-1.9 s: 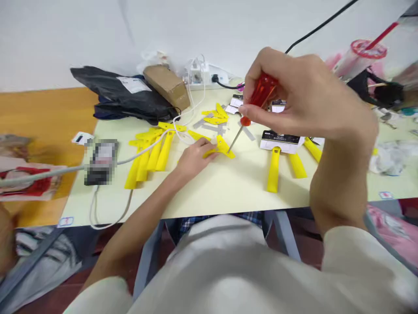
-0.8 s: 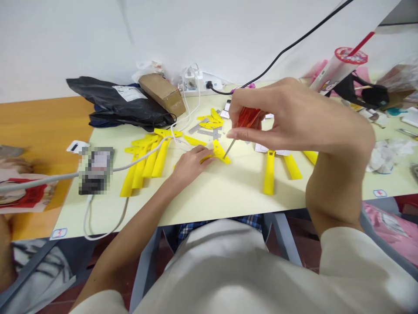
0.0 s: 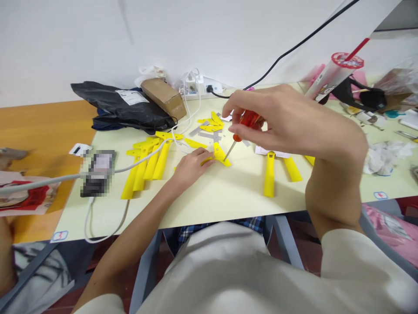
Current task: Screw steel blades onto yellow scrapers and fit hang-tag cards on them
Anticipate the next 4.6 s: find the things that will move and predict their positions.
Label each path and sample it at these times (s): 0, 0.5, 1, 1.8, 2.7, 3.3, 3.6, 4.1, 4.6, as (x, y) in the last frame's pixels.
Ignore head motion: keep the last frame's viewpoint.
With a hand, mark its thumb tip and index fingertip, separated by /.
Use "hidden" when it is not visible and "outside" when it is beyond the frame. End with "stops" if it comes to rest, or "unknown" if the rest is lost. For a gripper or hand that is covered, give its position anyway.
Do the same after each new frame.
red-handled screwdriver: (236, 138) (237, 138) (273, 61) (234, 120) (234, 70) (214, 86) (206, 102) (205, 113) (203, 97)
yellow plastic scraper: (214, 156) (213, 158) (202, 147) (200, 160) (199, 160) (200, 161) (200, 163) (199, 164) (197, 164)
steel scraper blade: (239, 141) (239, 141) (239, 141) (241, 135) (215, 130) (202, 131) (202, 137) (210, 144) (214, 147)
left hand: (213, 161)/(216, 156) (213, 161)/(214, 156) (205, 151)/(204, 142) (203, 143)/(210, 144) (201, 150)/(204, 150) (204, 151)/(208, 151) (207, 154)/(212, 156) (209, 155)/(215, 154) (207, 153)/(214, 152)
right hand: (236, 133)/(226, 131) (237, 136)/(230, 131) (299, 49)/(305, 51) (239, 136)/(244, 133) (213, 137)/(240, 123) (214, 142)/(232, 130) (209, 150)/(227, 131) (216, 152)/(230, 135) (218, 142)/(230, 125)

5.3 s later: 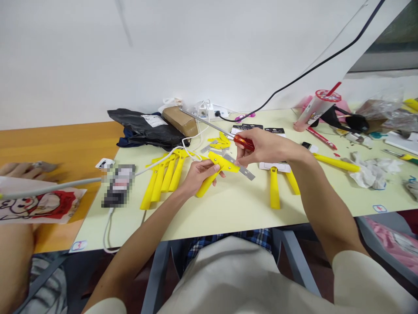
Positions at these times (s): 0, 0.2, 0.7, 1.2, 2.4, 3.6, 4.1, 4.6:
red-handled screwdriver: (225, 132) (225, 134) (236, 138) (235, 138) (228, 136) (221, 125) (219, 129) (218, 132)
steel scraper blade: (240, 167) (242, 170) (254, 171) (253, 171) (245, 172) (232, 166) stops
left hand: (219, 166)/(223, 166) (220, 168)/(224, 168) (218, 165)/(221, 165) (218, 164)/(218, 168) (219, 168)/(219, 173) (224, 176)/(226, 179) stops
right hand: (241, 163)/(245, 155) (245, 165)/(249, 158) (254, 168)/(259, 158) (254, 167)/(257, 158) (245, 168)/(249, 158) (234, 162)/(241, 152) stops

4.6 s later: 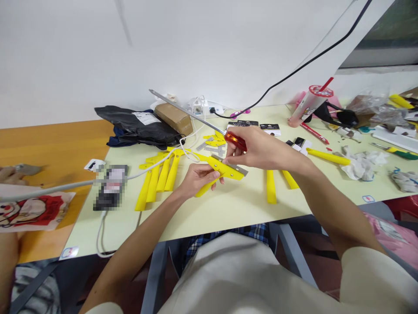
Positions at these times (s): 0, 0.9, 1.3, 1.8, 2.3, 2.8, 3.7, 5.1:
red-handled screwdriver: (214, 128) (212, 126) (215, 129) (214, 136) (220, 131) (224, 132) (266, 96) (288, 125)
yellow plastic scraper: (214, 179) (214, 180) (212, 179) (213, 182) (219, 175) (218, 176) (214, 168) (207, 174)
steel scraper blade: (230, 165) (228, 163) (230, 166) (225, 166) (230, 168) (231, 169) (236, 146) (217, 150)
left hand: (221, 174)/(223, 177) (222, 175)/(225, 177) (221, 173)/(223, 176) (224, 179)/(224, 183) (226, 178)/(225, 182) (225, 179)/(220, 184) (223, 170)/(219, 174) (213, 167)/(214, 160)
right hand: (230, 160)/(237, 150) (230, 157)/(236, 148) (233, 161)/(238, 153) (231, 166)/(236, 157) (223, 165)/(233, 156) (227, 166)/(240, 160) (238, 135)/(262, 132) (236, 150)/(260, 155)

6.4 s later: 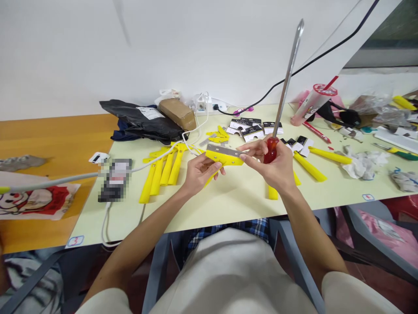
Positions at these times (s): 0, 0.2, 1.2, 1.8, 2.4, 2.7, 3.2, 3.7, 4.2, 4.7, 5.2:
red-handled screwdriver: (278, 118) (273, 119) (232, 123) (228, 119) (226, 115) (229, 100) (237, 111) (235, 118) (232, 122) stops
yellow plastic scraper: (215, 170) (216, 170) (218, 179) (215, 177) (207, 172) (206, 167) (202, 165) (202, 168) stops
steel scraper blade: (225, 150) (226, 151) (235, 164) (233, 159) (218, 147) (218, 142) (210, 144) (209, 144) stops
left hand: (222, 165)/(223, 158) (223, 166)/(223, 159) (230, 173)/(231, 170) (228, 168)/(227, 159) (220, 158)/(217, 150) (215, 151)/(210, 147) (211, 149)/(201, 151) (213, 150)/(204, 151) (211, 150)/(202, 152) (210, 150)/(201, 152) (211, 148)/(204, 149)
right hand: (240, 157)/(266, 156) (241, 159)/(266, 158) (228, 157)/(246, 149) (223, 154)/(237, 147) (209, 142)/(227, 139) (222, 111)/(228, 126) (242, 110)/(249, 96) (238, 116)/(241, 106) (241, 120)/(242, 108) (239, 122)/(242, 110) (238, 123)/(240, 110)

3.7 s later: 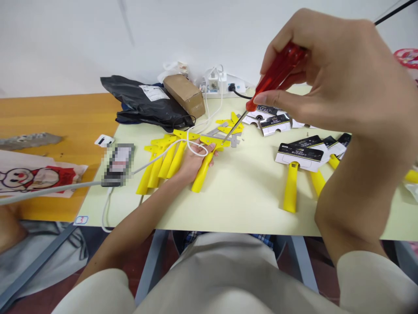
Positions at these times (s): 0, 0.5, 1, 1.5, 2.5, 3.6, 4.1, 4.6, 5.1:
red-handled screwdriver: (251, 106) (245, 111) (244, 114) (244, 112) (232, 111) (232, 113) (241, 110) (238, 105) (232, 105)
right hand: (257, 102)/(264, 84) (260, 110)/(266, 88) (257, 112)/(264, 92) (255, 114)/(262, 91) (251, 109)/(239, 106) (255, 117)/(246, 103) (258, 117)/(241, 93) (229, 116)/(240, 91) (228, 111)/(234, 87)

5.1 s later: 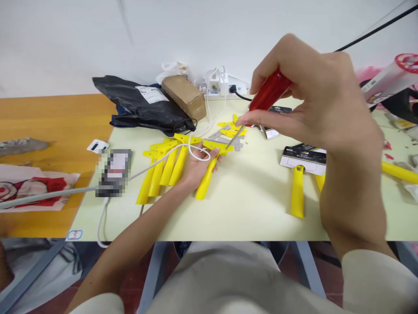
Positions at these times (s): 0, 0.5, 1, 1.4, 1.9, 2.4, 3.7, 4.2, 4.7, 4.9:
red-handled screwdriver: (250, 114) (242, 121) (244, 121) (245, 114) (241, 126) (242, 123) (234, 125) (234, 125) (220, 130) (218, 132)
right hand: (244, 120)/(252, 94) (246, 127)/(234, 96) (248, 125)/(248, 99) (234, 128)/(237, 81) (244, 136)/(243, 108) (233, 138)/(237, 108) (233, 133)/(238, 100) (234, 133)/(239, 97) (231, 142)/(190, 73) (226, 141)/(201, 91)

